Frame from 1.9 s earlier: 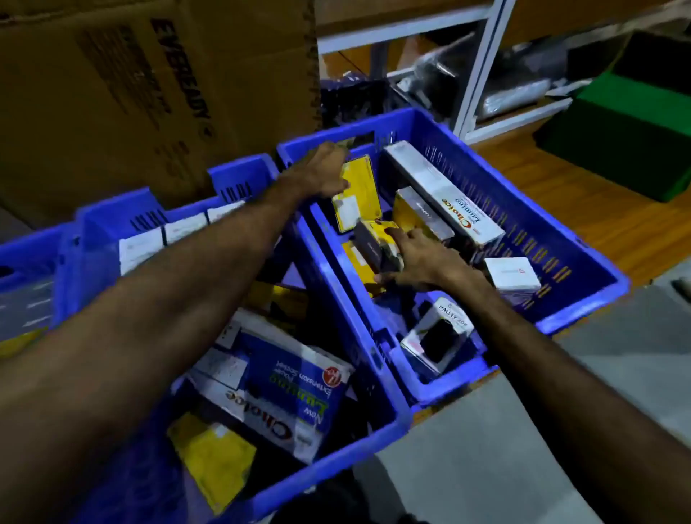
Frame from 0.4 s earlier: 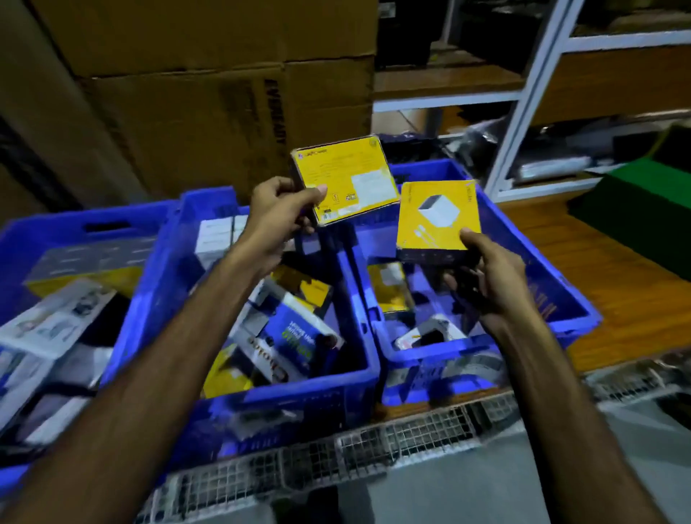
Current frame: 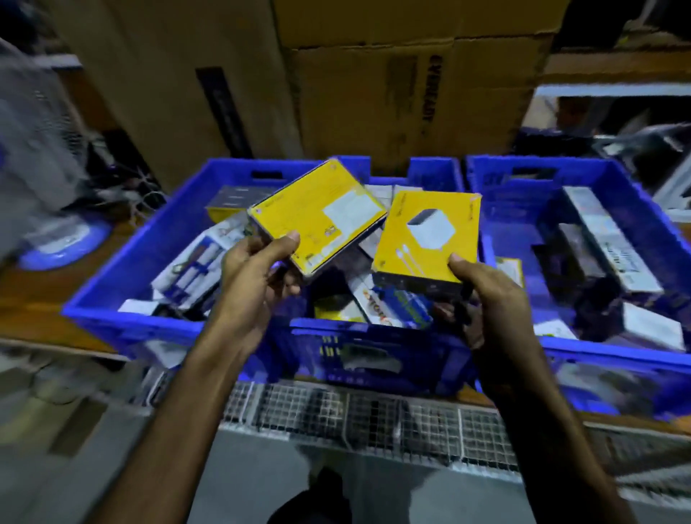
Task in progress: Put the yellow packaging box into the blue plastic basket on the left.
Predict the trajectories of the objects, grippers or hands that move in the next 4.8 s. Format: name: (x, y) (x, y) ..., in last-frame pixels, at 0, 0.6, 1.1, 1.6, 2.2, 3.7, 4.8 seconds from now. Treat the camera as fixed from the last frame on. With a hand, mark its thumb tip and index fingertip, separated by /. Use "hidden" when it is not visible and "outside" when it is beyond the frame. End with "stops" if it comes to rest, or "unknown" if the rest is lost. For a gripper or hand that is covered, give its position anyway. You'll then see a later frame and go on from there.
yellow and grey box: (317, 216) (151, 182) (178, 254) stops
yellow and grey box: (429, 243) (262, 202) (256, 234) stops
yellow and grey box: (509, 272) (509, 272) (509, 272) (509, 272) (509, 272) (517, 294) (372, 228)
yellow and grey box: (575, 259) (575, 259) (575, 259) (575, 259) (575, 259) (572, 244) (475, 208)
left hand: (296, 240)/(284, 250) (122, 188)/(93, 190) (165, 236)/(140, 221) (217, 248)/(210, 239) (459, 286)/(458, 278) (499, 308)/(536, 271) (372, 231)/(390, 222)
right hand: (448, 261)/(459, 270) (263, 191)/(285, 198) (267, 216)/(265, 205) (322, 247)/(314, 245) (565, 302)/(560, 295) (575, 269)/(587, 257) (509, 235)/(500, 240)

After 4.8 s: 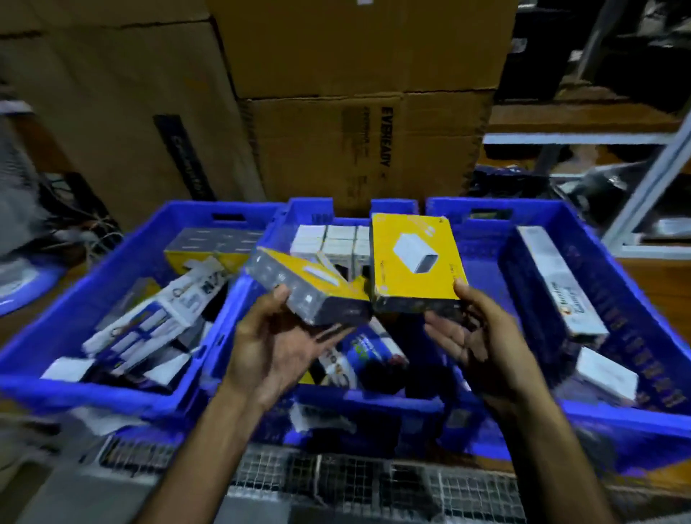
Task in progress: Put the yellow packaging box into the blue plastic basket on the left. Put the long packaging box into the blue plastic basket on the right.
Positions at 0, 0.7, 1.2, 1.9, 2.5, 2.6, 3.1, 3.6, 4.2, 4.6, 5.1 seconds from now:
yellow and grey box: (308, 286) (75, 241) (150, 264) (155, 284) stops
yellow and grey box: (416, 263) (236, 244) (179, 288) stops
long Choice extension socket box: (160, 316) (160, 316) (160, 316) (160, 316) (146, 316) (119, 312) (100, 294) (227, 227) (511, 225) (489, 288) (481, 313)
left hand: (302, 292)/(331, 276) (44, 247)/(78, 229) (131, 287)/(131, 273) (114, 368)/(111, 299) (127, 349)/(112, 297) (95, 347)/(71, 295) outside (103, 286)/(162, 270) (383, 349)/(378, 333) (367, 338)/(366, 331) (358, 333)/(355, 326)
right hand: (452, 289)/(443, 294) (220, 236)/(245, 251) (201, 262)/(222, 270) (185, 326)/(189, 309) (202, 331)/(199, 320) (202, 329)/(199, 317) (179, 306)/(206, 261) (224, 284)/(281, 255) (535, 255)/(549, 241) (513, 277)/(505, 292) (502, 315)/(512, 328)

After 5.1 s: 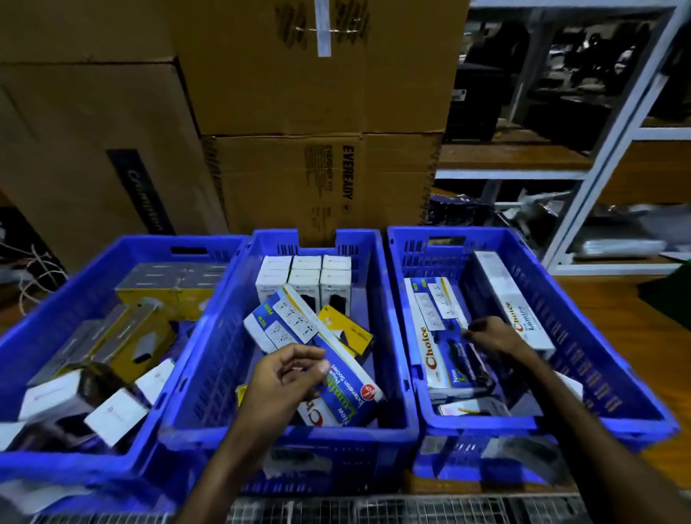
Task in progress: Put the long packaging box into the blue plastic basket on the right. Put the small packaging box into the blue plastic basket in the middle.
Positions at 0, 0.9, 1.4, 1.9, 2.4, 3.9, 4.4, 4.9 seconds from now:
long Choice extension socket box: (312, 354) (302, 355) (297, 333) (459, 284) (452, 307) stops
small white 65W charger box: (471, 408) (471, 408) (471, 408) (471, 408) (471, 408) (505, 385) (446, 344) (266, 327)
small white 65W charger box: (561, 391) (561, 391) (561, 391) (561, 391) (561, 391) (556, 366) (539, 338) (342, 352)
left hand: (328, 367)/(325, 359) (277, 376)/(277, 362) (263, 367)/(267, 358) (274, 375)/(278, 366) (310, 386)/(311, 377) (512, 415)/(524, 383) (446, 358)/(433, 307) (256, 333)/(245, 290)
right hand: (462, 335)/(472, 347) (321, 379)/(343, 332) (302, 348)/(332, 327) (480, 302)/(478, 312) (489, 330)/(489, 343) (555, 376)/(564, 355) (574, 351)/(570, 347) (350, 332)/(367, 312)

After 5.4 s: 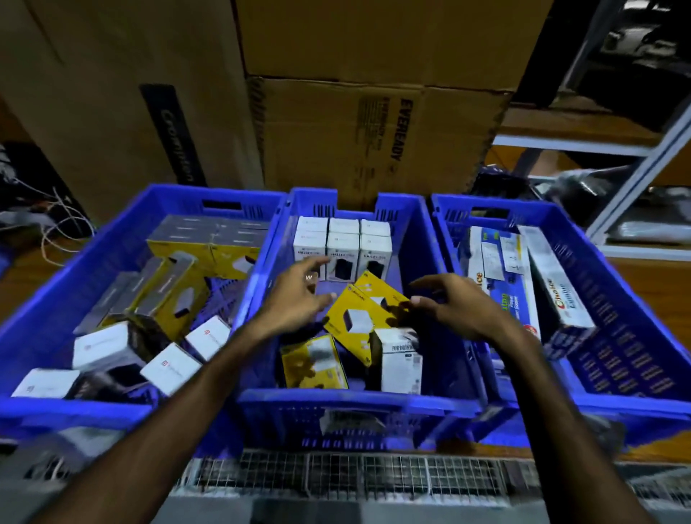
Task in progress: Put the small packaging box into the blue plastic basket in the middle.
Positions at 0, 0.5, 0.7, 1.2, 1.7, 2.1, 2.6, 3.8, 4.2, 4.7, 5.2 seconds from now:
yellow and grey box: (313, 364) (313, 364) (323, 365) (325, 363) (325, 344) (262, 293) (114, 270) (164, 305) stops
yellow and grey box: (360, 322) (360, 322) (346, 318) (346, 330) (374, 282) (363, 239) (227, 271) (216, 302) stops
small white 65W charger box: (172, 370) (172, 370) (172, 370) (172, 370) (172, 370) (172, 370) (172, 370) (172, 370) (172, 370) (148, 355) (91, 323)
small white 65W charger box: (209, 338) (209, 338) (209, 338) (209, 338) (209, 338) (209, 338) (209, 338) (209, 338) (209, 338) (203, 341) (209, 297)
left hand: (332, 296)/(330, 259) (330, 360)/(323, 333) (314, 376)/(313, 342) (320, 384)/(315, 343) (323, 331)/(317, 310) (235, 293)/(226, 280) (77, 275)/(62, 276) (169, 332)/(159, 332) (191, 386)/(183, 329) (155, 372)/(155, 332) (31, 336)/(61, 302)
right hand: (412, 301)/(412, 286) (353, 335)/(382, 296) (345, 329)/(376, 298) (333, 346)/(366, 332) (370, 275)/(387, 288) (375, 242)/(366, 250) (214, 253)/(247, 276) (276, 314)/(274, 306) (184, 356)/(205, 333) (204, 345)/(223, 331) (184, 295)/(220, 264)

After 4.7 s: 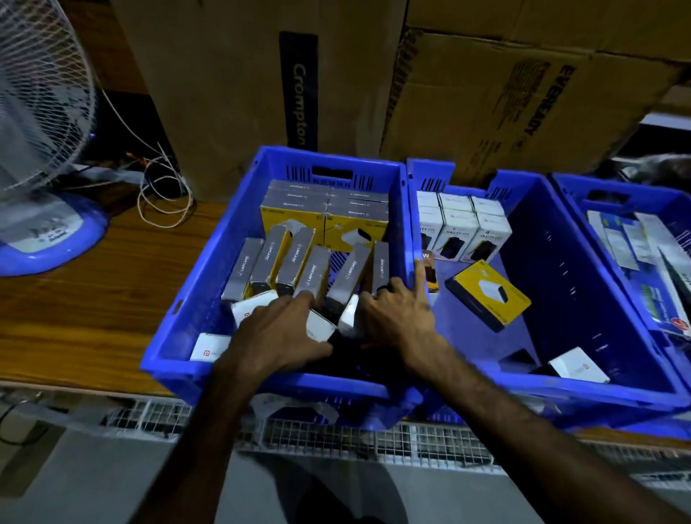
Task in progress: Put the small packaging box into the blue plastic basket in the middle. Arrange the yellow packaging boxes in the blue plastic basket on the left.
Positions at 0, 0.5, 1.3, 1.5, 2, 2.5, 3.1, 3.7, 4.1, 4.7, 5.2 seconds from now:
yellow and grey box: (489, 294) (489, 294) (489, 294) (489, 294) (498, 285) (484, 282) (546, 227) (353, 275) (312, 269) stops
small white 65W charger box: (318, 327) (303, 296) (464, 345) stops
small white 65W charger box: (351, 316) (396, 274) (500, 337) stops
small white 65W charger box: (212, 348) (212, 348) (212, 348) (212, 348) (212, 348) (212, 348) (212, 348) (212, 348) (212, 348) (229, 350) (240, 342)
small white 65W charger box: (253, 308) (253, 308) (253, 308) (253, 308) (253, 308) (253, 308) (253, 308) (253, 308) (253, 308) (272, 322) (277, 313)
left hand: (334, 345)/(317, 305) (276, 308)/(268, 272) (489, 275)/(482, 251) (484, 278)/(483, 257) (468, 302)/(472, 289) (470, 297)/(469, 288) (468, 293)/(470, 286) (249, 309)/(259, 303) (219, 323)/(218, 306) (236, 356)/(239, 314) (238, 355)/(240, 326)
right hand: (367, 320)/(377, 307) (415, 274)/(427, 241) (555, 301)/(570, 331) (555, 298)/(553, 306) (500, 285)/(507, 275) (475, 301)/(496, 258) (552, 226)/(547, 241) (398, 249)/(407, 226) (346, 257)/(340, 251) (262, 311)/(256, 288) (278, 302)/(275, 280)

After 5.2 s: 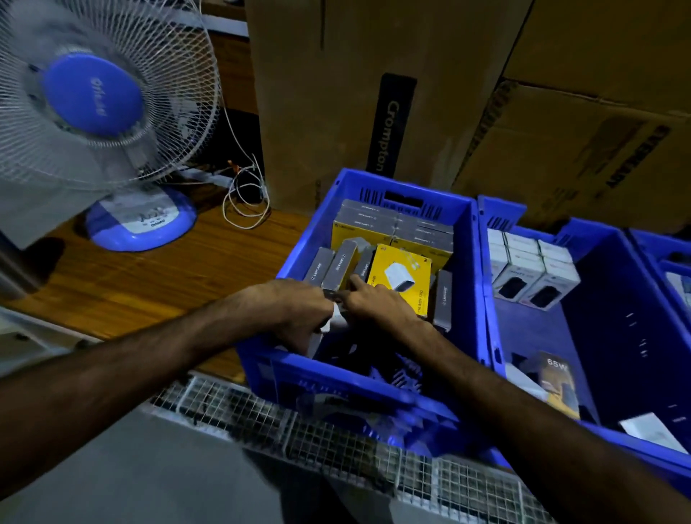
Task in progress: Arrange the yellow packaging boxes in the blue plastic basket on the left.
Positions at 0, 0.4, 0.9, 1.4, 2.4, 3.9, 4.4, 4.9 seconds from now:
yellow and grey box: (341, 266) (341, 266) (341, 266) (341, 266) (341, 266) (341, 270) (333, 278) (317, 281)
yellow and grey box: (361, 265) (361, 265) (361, 265) (361, 265) (361, 265) (361, 265) (355, 285) (329, 289)
yellow and grey box: (399, 281) (399, 281) (399, 281) (399, 281) (399, 281) (411, 275) (401, 290) (369, 303)
small white 65W charger box: (310, 340) (313, 335) (333, 295) (436, 295) (553, 313) (519, 298) stops
small white 65W charger box: (338, 321) (346, 314) (405, 257) (577, 299) (624, 327) (563, 319) stops
left hand: (308, 352)/(312, 326) (314, 358)/(317, 325) (320, 298)/(334, 265) (411, 310)/(404, 270) (573, 310)/(572, 285) (339, 264)/(341, 252) (317, 246)/(335, 248) (313, 241)/(330, 245)
right hand: (346, 311)/(344, 289) (365, 308)/(369, 290) (416, 257)/(434, 238) (623, 324)/(608, 322) (628, 348)/(620, 329) (374, 237)/(389, 239) (350, 247)/(369, 246) (357, 257)/(367, 248)

